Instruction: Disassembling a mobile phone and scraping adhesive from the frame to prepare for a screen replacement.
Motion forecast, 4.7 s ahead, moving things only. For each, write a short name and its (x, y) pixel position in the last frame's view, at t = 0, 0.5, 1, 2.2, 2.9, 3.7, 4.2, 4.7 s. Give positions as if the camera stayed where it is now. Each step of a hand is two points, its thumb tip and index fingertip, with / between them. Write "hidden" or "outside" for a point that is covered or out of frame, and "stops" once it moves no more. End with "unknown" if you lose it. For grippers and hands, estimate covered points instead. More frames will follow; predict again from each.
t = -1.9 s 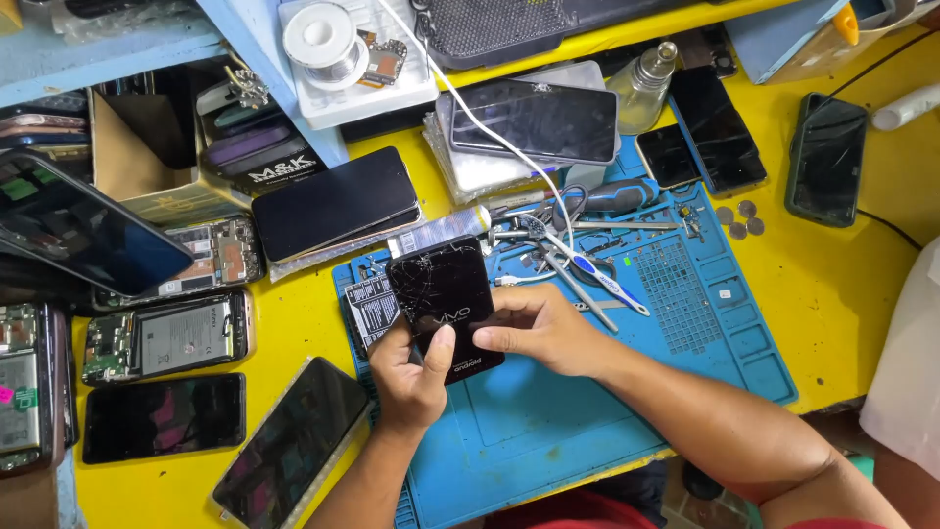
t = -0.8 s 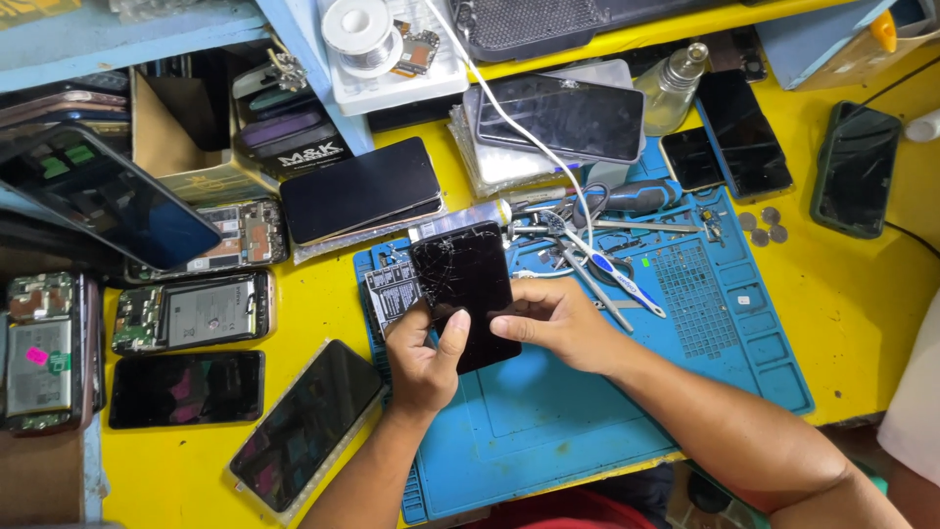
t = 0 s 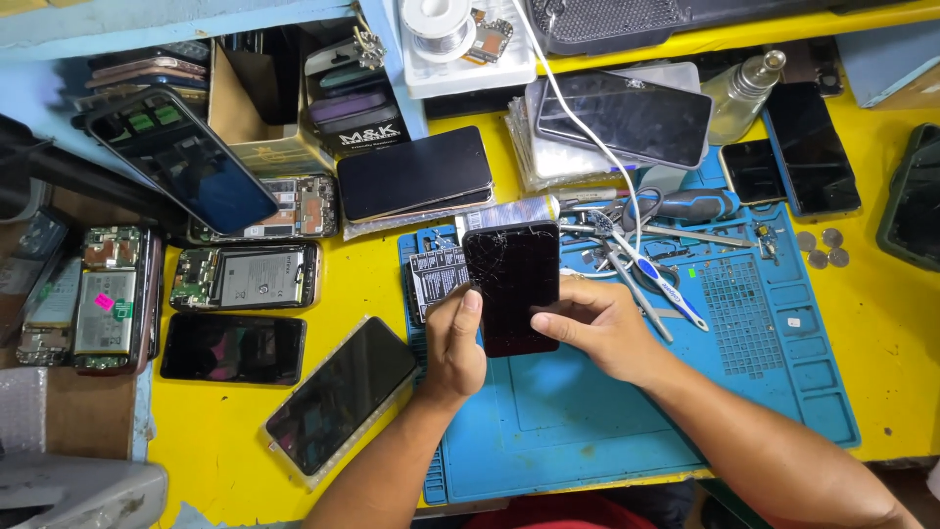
cracked black Vivo phone: (514, 288) (528, 263) (498, 253) (440, 237) (444, 236) (437, 228) (388, 223) (373, 224)
left hand: (467, 293)/(475, 336) (543, 313)/(488, 244) (529, 308)/(523, 290) (489, 278)/(479, 266) (491, 278)/(464, 299) (489, 272)/(478, 253) (448, 254)/(439, 237) (435, 249)/(420, 231)
right hand: (535, 324)/(527, 306) (543, 311)/(547, 294) (628, 224)/(607, 235) (710, 185)/(708, 221) (868, 128)/(823, 147) unknown

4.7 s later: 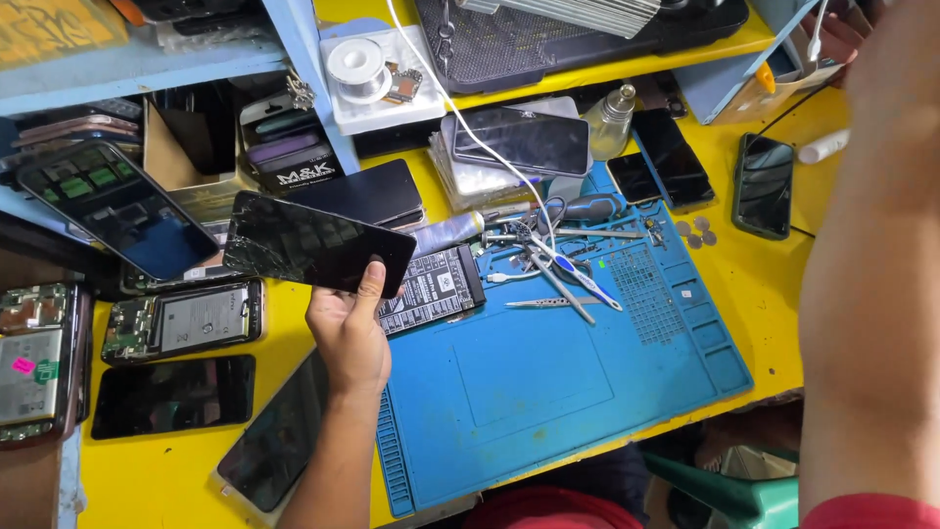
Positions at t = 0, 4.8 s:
cracked black Vivo phone: (319, 245) (340, 244)
left hand: (379, 262)/(364, 249) (394, 268)/(383, 264)

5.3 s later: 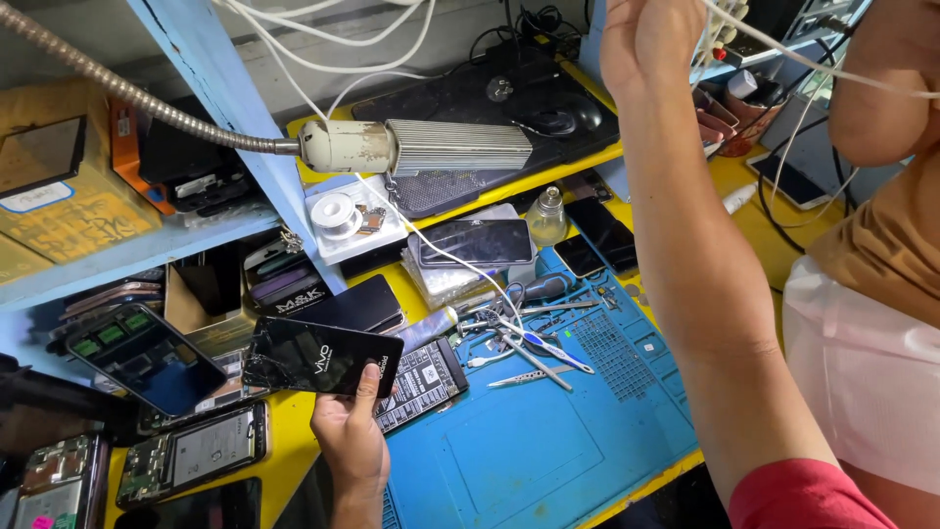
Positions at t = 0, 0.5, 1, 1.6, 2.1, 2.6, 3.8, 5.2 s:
cracked black Vivo phone: (323, 357) (326, 357) (325, 359) (320, 359) (320, 361) (323, 361) (348, 359) (370, 367)
white charging cable: hidden (390, 64) (399, 64) (445, 149) (410, 312) (583, 86) (459, 328) (469, 269)
left hand: (373, 369)/(363, 362) (374, 367)/(368, 370) (374, 369)/(368, 379) (370, 369)/(365, 381) (371, 370)/(363, 363) (372, 371)/(363, 366) (382, 366)/(374, 352) (401, 376)/(393, 356)

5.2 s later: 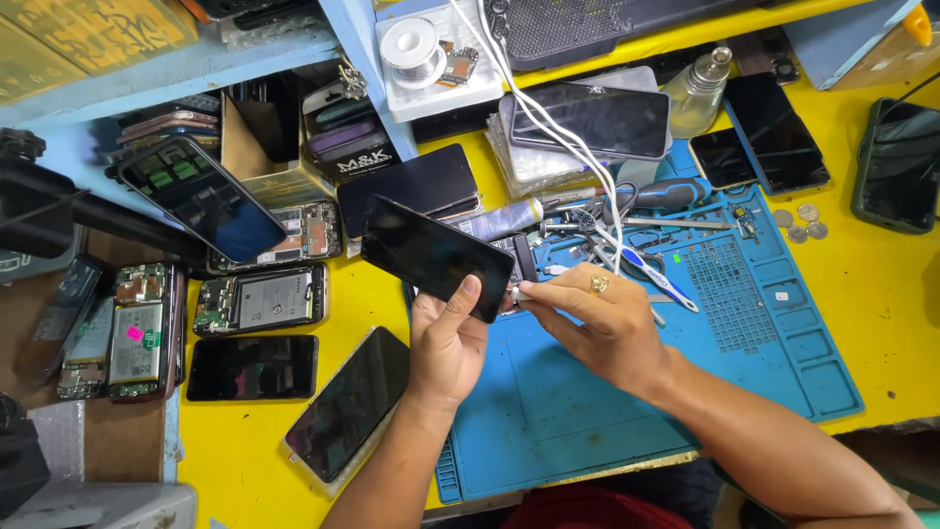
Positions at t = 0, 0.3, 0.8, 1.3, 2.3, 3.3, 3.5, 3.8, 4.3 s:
cracked black Vivo phone: (436, 259) (427, 260) (436, 262) (482, 296) (528, 378) stops
white charging cable: (587, 159) (590, 157) (583, 157) (570, 149) (562, 174) (554, 178) stops
left hand: (471, 277)/(464, 250) (478, 296)/(457, 267) (491, 288)/(469, 256) (532, 309)/(521, 297) (523, 343)/(531, 326) (516, 346)/(532, 324) stops
right hand: (534, 298)/(523, 289) (534, 294)/(519, 284) (533, 297)/(523, 288) (545, 313)/(547, 277) (560, 347)/(536, 340) (550, 342)/(525, 348) stops

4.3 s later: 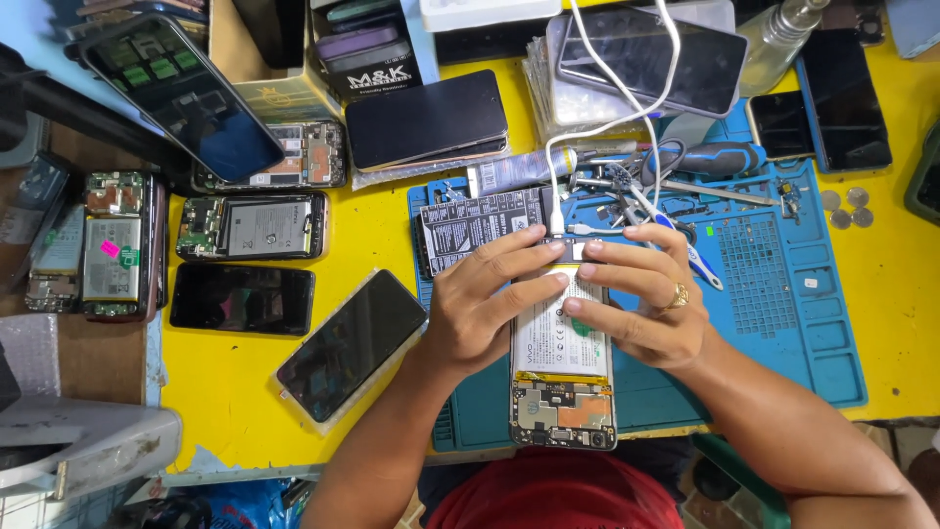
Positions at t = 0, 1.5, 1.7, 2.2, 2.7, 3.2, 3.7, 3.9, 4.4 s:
cracked black Vivo phone: (562, 341) (477, 211) (477, 217) (480, 223) (491, 252) (484, 238) (474, 216) stops
white charging cable: (629, 121) (642, 79) (634, 78) (631, 78) (654, 68) (648, 73) (641, 80) (643, 83) (627, 75)
left hand: (550, 302)/(571, 281) (540, 239)/(532, 227) (542, 236)/(536, 225) (541, 245)/(538, 239) (552, 259)/(554, 238) (547, 256)/(548, 252) (535, 237)/(536, 232) stops
right hand: (588, 306)/(561, 309) (575, 237)/(572, 227) (572, 238)/(569, 228) (573, 239)/(570, 226) (583, 242)/(584, 233) (578, 243)/(580, 233) stops

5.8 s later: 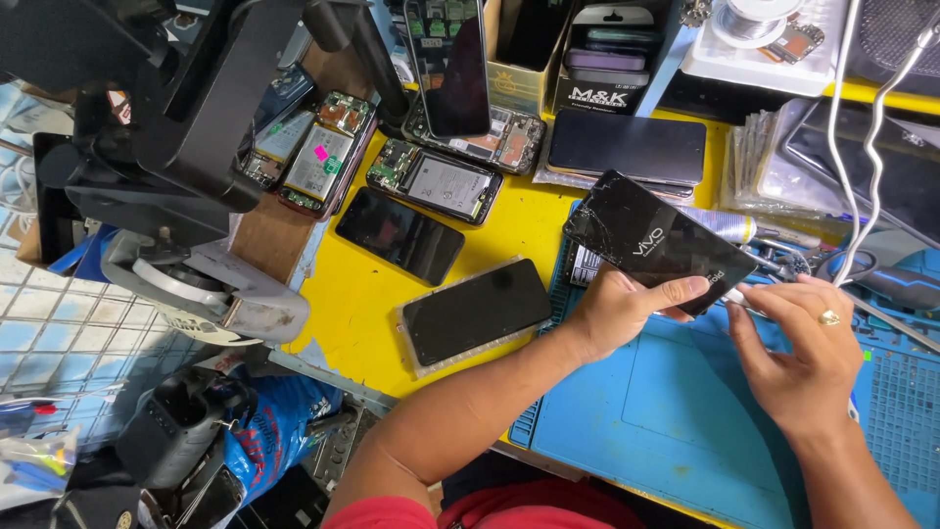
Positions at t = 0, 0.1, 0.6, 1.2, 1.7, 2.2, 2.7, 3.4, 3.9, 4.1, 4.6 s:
white charging cable: (877, 169) (875, 168) (873, 171) (875, 168) (874, 174) (876, 193) (872, 195) (856, 204) (854, 210) stops
left hand: (703, 288)/(708, 280) (702, 289)/(708, 278) (702, 288)/(707, 280) (702, 289)/(708, 279) (701, 281)/(700, 280) (697, 281)/(694, 267) (693, 288)/(686, 256) (709, 285)/(707, 284) (703, 283)/(697, 276) (700, 286)/(698, 273) (700, 290)/(701, 280)
right hand: (734, 301)/(745, 299) (734, 301)/(745, 299) (734, 301)/(745, 299) (734, 302)/(745, 298) (729, 305)/(751, 284) (730, 303)/(752, 281) (729, 303)/(743, 291) stops

